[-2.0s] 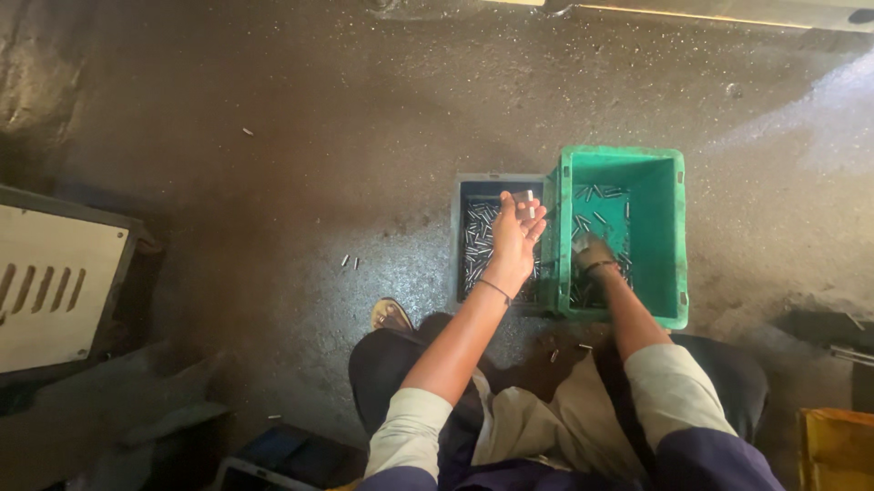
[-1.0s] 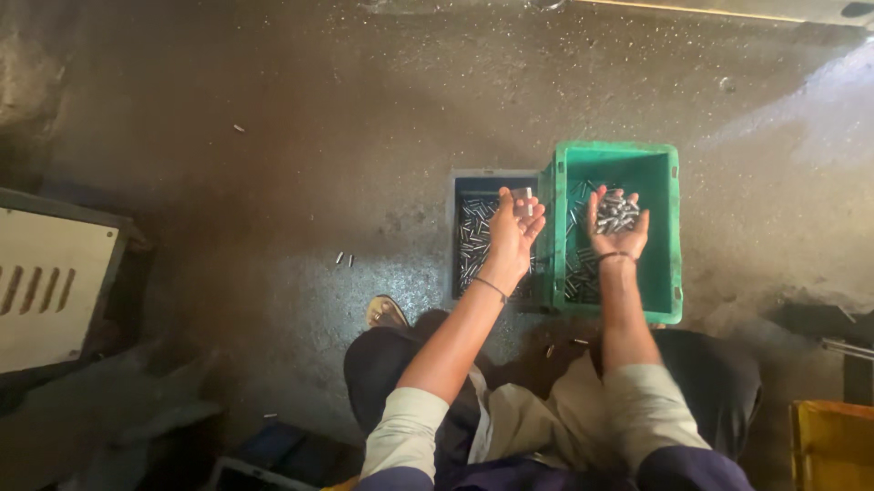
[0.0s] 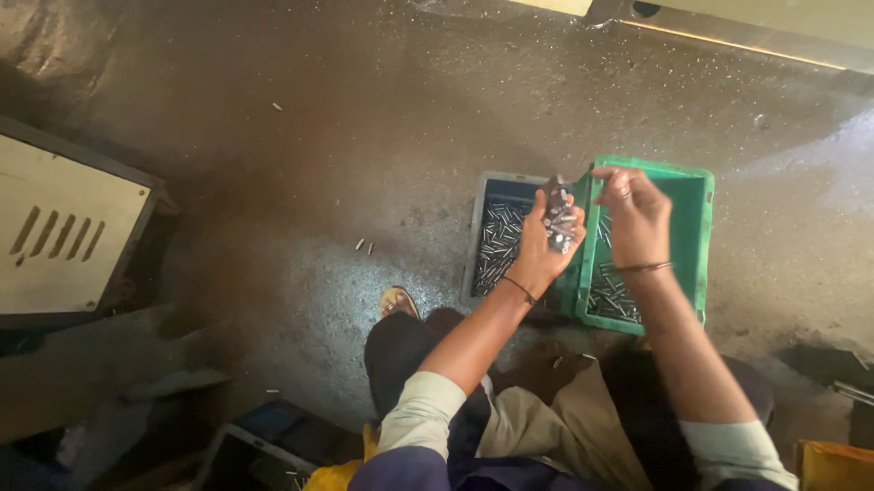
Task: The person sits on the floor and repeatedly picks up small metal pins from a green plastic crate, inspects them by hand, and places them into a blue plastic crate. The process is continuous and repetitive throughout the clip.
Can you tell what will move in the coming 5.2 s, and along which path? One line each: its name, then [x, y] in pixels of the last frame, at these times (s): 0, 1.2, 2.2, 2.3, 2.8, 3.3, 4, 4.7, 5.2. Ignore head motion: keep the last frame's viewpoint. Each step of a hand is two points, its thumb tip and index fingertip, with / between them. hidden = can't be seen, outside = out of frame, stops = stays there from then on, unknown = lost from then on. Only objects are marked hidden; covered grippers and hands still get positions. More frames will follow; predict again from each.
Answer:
small metal gauge block: [554, 188] [572, 203] [577, 197] [579, 198] [580, 198] [576, 197] stops
left hand: [539, 190]/[566, 196] [554, 184]/[576, 202] [562, 194]/[585, 198] [564, 192]/[595, 198] [565, 182]/[600, 194] [557, 183]/[593, 193] [551, 185]/[580, 199] stops
right hand: [613, 176]/[597, 177] [619, 191]/[603, 198] [590, 213]/[594, 196] [599, 204]/[597, 191] [599, 203]/[591, 197] [597, 200]/[590, 198] [589, 231]/[590, 210] [579, 207]/[583, 196] [589, 207]/[583, 196]

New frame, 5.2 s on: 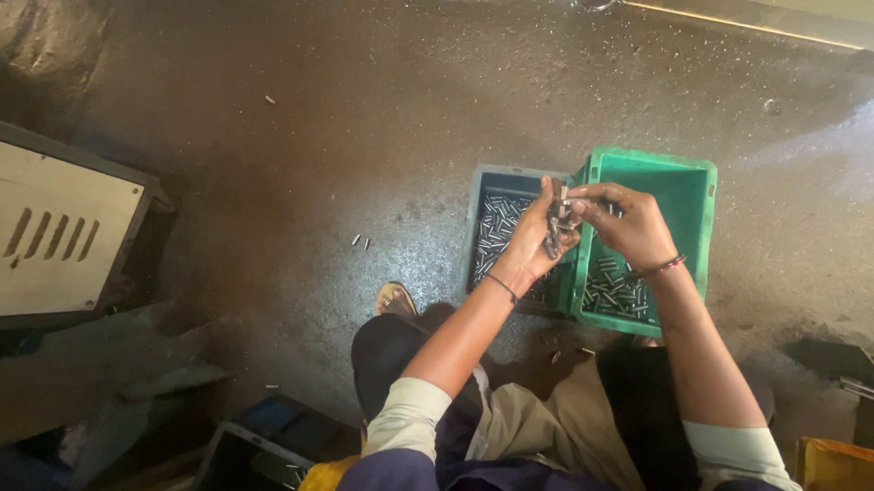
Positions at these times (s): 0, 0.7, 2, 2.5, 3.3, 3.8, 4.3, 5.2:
small metal gauge block: [560, 195] [565, 193] [559, 198] [541, 188] [554, 197] [558, 200] [543, 192] [536, 196]
left hand: [542, 183]/[574, 196] [550, 179]/[571, 196] [546, 183]/[580, 195] [526, 181]/[555, 193] [537, 181]/[565, 193] [541, 182]/[573, 196] [530, 181]/[565, 189] [529, 181]/[548, 196]
right hand: [577, 207]/[572, 196] [575, 209]/[581, 206] [580, 213]/[577, 200] [564, 218]/[570, 217] [581, 198]/[576, 196] [573, 204]/[568, 199] [557, 224]/[574, 214] [591, 199]/[581, 198]

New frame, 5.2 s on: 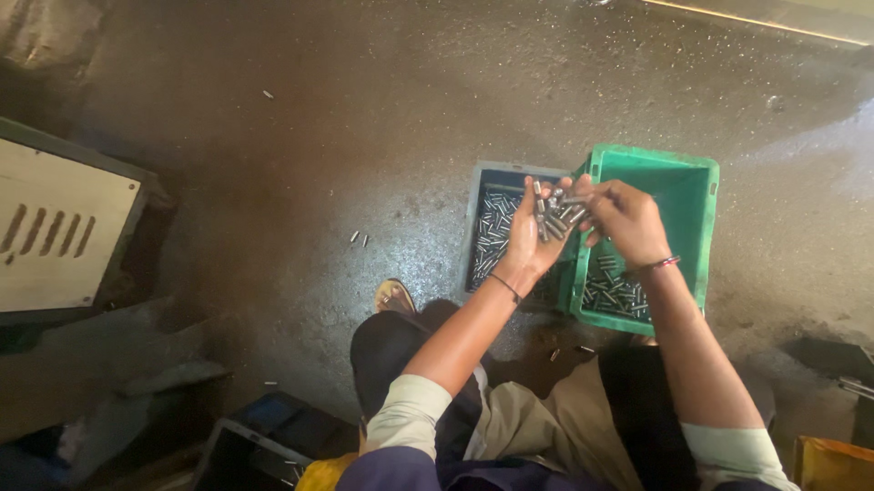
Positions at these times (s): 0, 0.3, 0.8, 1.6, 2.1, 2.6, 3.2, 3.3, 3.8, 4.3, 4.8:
small metal gauge block: [537, 194] [555, 198] [556, 196] [492, 177] [529, 194] [542, 195] [559, 199] stops
handful of small metal pins: [557, 215] [563, 226] [562, 224] [515, 196] [545, 214] [551, 220] [558, 231] stops
left hand: [529, 179]/[549, 194] [540, 184]/[557, 202] [541, 185]/[576, 195] [480, 167]/[500, 179] [516, 177]/[535, 196] [529, 182]/[571, 184] [541, 187]/[582, 191] [544, 182]/[590, 187] [537, 180]/[572, 187] [538, 179]/[561, 196] [543, 180]/[591, 182]
right hand: [593, 198]/[582, 196] [600, 192]/[578, 192] [592, 193]/[574, 199] [556, 233]/[559, 221] [561, 213]/[577, 193] [566, 220]/[581, 208] [576, 209]/[575, 198] [576, 208]/[577, 198] [577, 208]/[581, 193] [566, 212]/[576, 194] [579, 202]/[571, 201]

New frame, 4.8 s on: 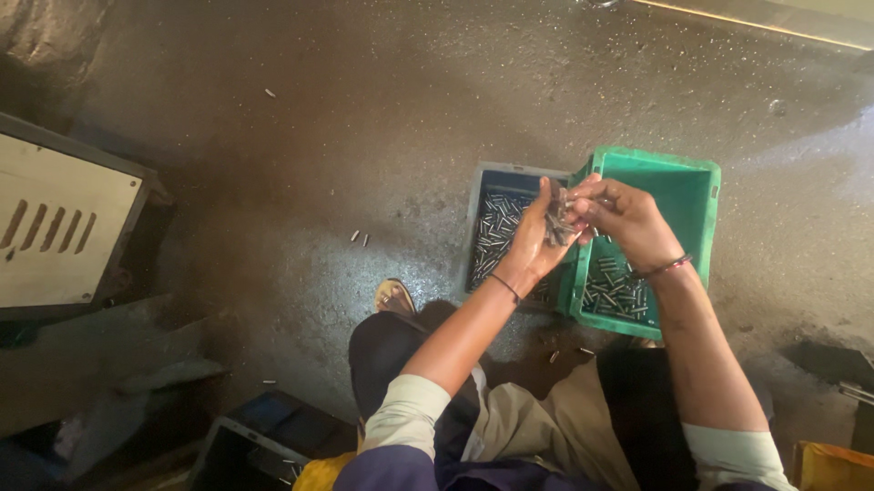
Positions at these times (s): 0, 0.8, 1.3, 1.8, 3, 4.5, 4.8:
small metal gauge block: [559, 196] [548, 193] [549, 195] [555, 196] [523, 182] [544, 191] [553, 191]
handful of small metal pins: [559, 226] [554, 223] [555, 225] [557, 229] [537, 209] [550, 220] [555, 221]
left hand: [545, 181]/[592, 183] [532, 173]/[585, 170] [532, 178]/[587, 176] [540, 180]/[586, 183] [508, 169]/[533, 184] [531, 172]/[577, 172] [538, 174]/[582, 175]
right hand: [581, 203]/[572, 201] [578, 208]/[593, 199] [573, 217]/[590, 200] [580, 199]/[574, 196] [557, 225]/[559, 202] [572, 214]/[568, 207] [582, 196]/[572, 193]

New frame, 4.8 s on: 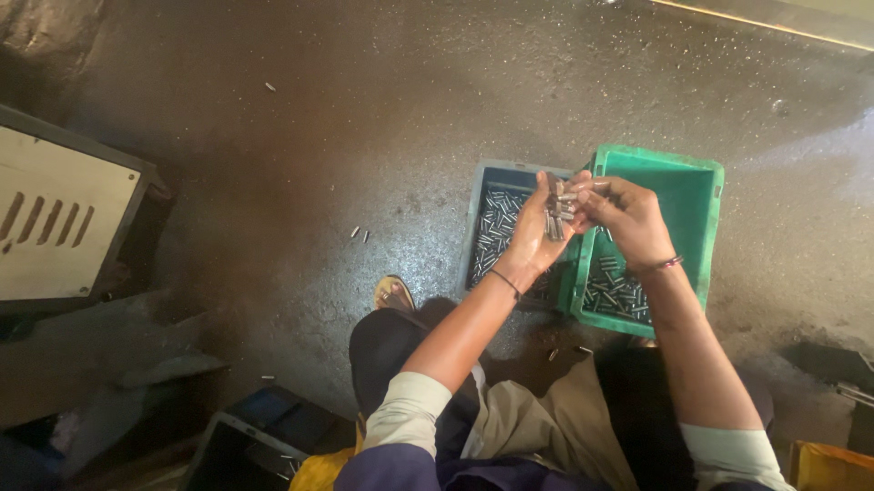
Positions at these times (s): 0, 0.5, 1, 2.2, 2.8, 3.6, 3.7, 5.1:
right hand: [585, 195]/[575, 192] [580, 197]/[582, 189] [584, 199]/[577, 197] [587, 202]/[579, 192] [574, 203]/[573, 195] [570, 214]/[570, 209] [573, 202]/[571, 209] [575, 204]/[566, 197]

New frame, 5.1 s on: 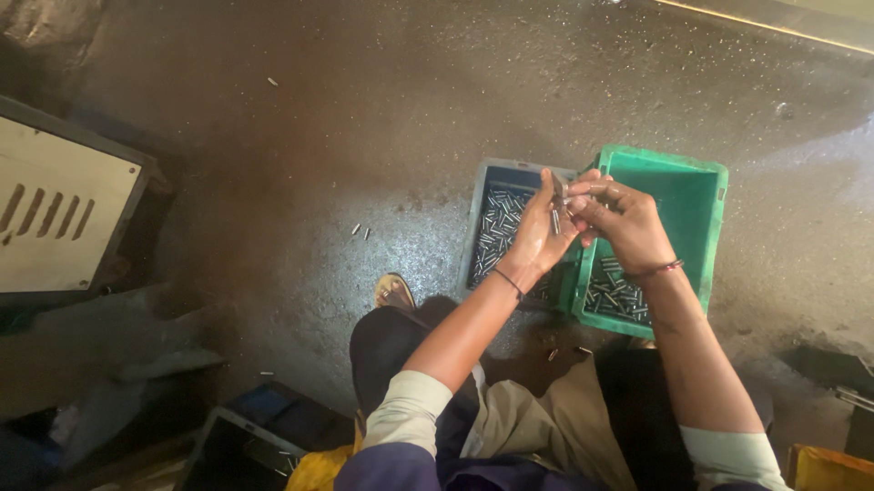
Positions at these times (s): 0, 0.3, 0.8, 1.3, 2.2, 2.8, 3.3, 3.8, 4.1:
small metal gauge block: [560, 191] [557, 190] [563, 190] [550, 189] [525, 176] [542, 200] [563, 199] [559, 197] [556, 197]
left hand: [543, 171]/[595, 177] [539, 171]/[590, 175] [547, 177]/[591, 186] [531, 173]/[577, 173] [507, 168]/[539, 169] [524, 189]/[549, 202] [546, 187]/[568, 202] [541, 187]/[565, 195] [537, 186]/[560, 198]
right hand: [580, 204]/[571, 197] [577, 202]/[568, 195] [586, 189]/[571, 198] [561, 221]/[562, 213] [593, 195]/[567, 212] [601, 208]/[628, 187] [586, 247]/[592, 220] [580, 289]/[576, 262] [584, 289]/[582, 265]

